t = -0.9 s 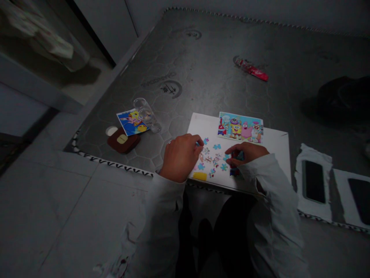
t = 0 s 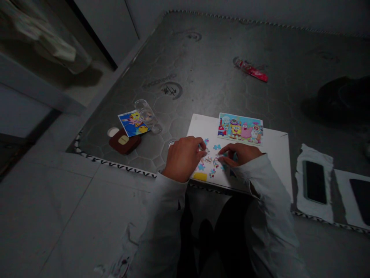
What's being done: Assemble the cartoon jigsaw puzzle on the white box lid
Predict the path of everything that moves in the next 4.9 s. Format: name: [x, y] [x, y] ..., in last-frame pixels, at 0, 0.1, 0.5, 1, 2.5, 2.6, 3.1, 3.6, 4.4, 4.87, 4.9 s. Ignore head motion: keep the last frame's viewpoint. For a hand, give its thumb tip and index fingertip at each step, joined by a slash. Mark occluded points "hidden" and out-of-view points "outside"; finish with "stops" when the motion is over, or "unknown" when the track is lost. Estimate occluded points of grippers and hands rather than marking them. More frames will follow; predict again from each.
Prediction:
pink and white puzzle piece: hidden hidden hidden [208, 161] [249, 156] [257, 157] [268, 161] [262, 163] stops
left hand: [204, 153]/[205, 149] [203, 154]/[204, 150] [199, 156]/[200, 151] [197, 150]/[197, 146] [248, 160]/[246, 152] [254, 164]/[252, 154] [255, 176]/[255, 168] [251, 175]/[252, 168] stops
right hand: [221, 158]/[220, 155] [217, 159]/[216, 155] [211, 162]/[210, 156] [211, 162]/[211, 161] [248, 158]/[248, 155] [258, 156]/[259, 157] [270, 161]/[272, 163] [263, 162]/[262, 162] stops

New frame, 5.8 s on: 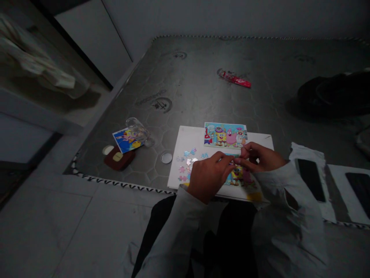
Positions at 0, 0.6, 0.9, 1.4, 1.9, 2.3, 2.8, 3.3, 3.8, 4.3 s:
left hand: [235, 166]/[232, 159] [196, 173]/[201, 167] [182, 164]/[185, 160] [179, 171]/[178, 166] [180, 170]/[181, 169] [199, 170]/[191, 169] [189, 168]/[184, 166] [181, 180]/[181, 176] [175, 178]/[176, 175] [176, 178]/[178, 176]
right hand: [230, 155]/[240, 157] [234, 151]/[238, 156] [235, 152]/[239, 156] [234, 151]/[238, 156] [235, 151]/[239, 156] [234, 151]/[239, 156] [236, 150]/[240, 155] [237, 152]/[241, 156] stops

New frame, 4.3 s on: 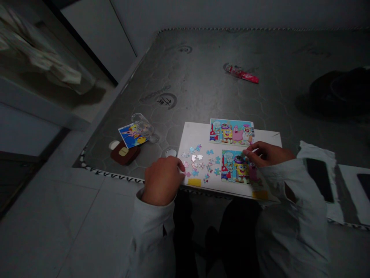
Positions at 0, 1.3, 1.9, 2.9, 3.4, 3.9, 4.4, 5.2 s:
pink and white puzzle piece: [244, 151] [216, 162] [218, 161] [219, 161] [220, 161] [219, 161] [228, 161] [253, 162]
pink patterned puzzle piece: [185, 173] [214, 157] [216, 157] [217, 158] [218, 158] [218, 159] [226, 159] [250, 161]
left hand: [181, 174]/[183, 172] [210, 158]/[214, 152] [213, 158]/[213, 155] [214, 161]/[213, 159] [216, 161]/[213, 158] [216, 162]/[213, 159] [225, 161]/[221, 159] [251, 179]/[253, 172]
right hand: [244, 150]/[247, 153] [216, 163]/[215, 164] [216, 162]/[219, 165] [218, 162]/[219, 166] [220, 164]/[220, 160] [223, 162]/[220, 162] [230, 161]/[229, 161] [256, 161]/[259, 162]

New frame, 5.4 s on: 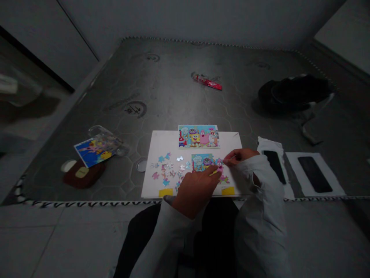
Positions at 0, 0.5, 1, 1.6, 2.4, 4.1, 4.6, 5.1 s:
pink and white puzzle piece: [222, 162] [222, 163] [222, 161] [224, 160] [224, 162] [217, 155] stops
pink patterned puzzle piece: [219, 161] [219, 162] [219, 161] [221, 159] [221, 162] [215, 154] stops
right hand: [223, 161]/[226, 161] [224, 160]/[227, 161] [225, 158]/[225, 156] [224, 159]/[228, 162] [225, 162]/[230, 165] [220, 153]/[221, 156] stops

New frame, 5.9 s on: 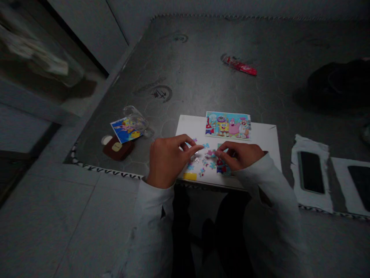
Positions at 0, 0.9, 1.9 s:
pink and blue puzzle piece: [195, 141] [187, 137] hidden
left hand: [201, 146]/[194, 146] [185, 135]/[186, 136] [203, 150]/[201, 145]
right hand: [216, 152]/[218, 155] [216, 151]/[215, 152] [223, 148]/[224, 149]

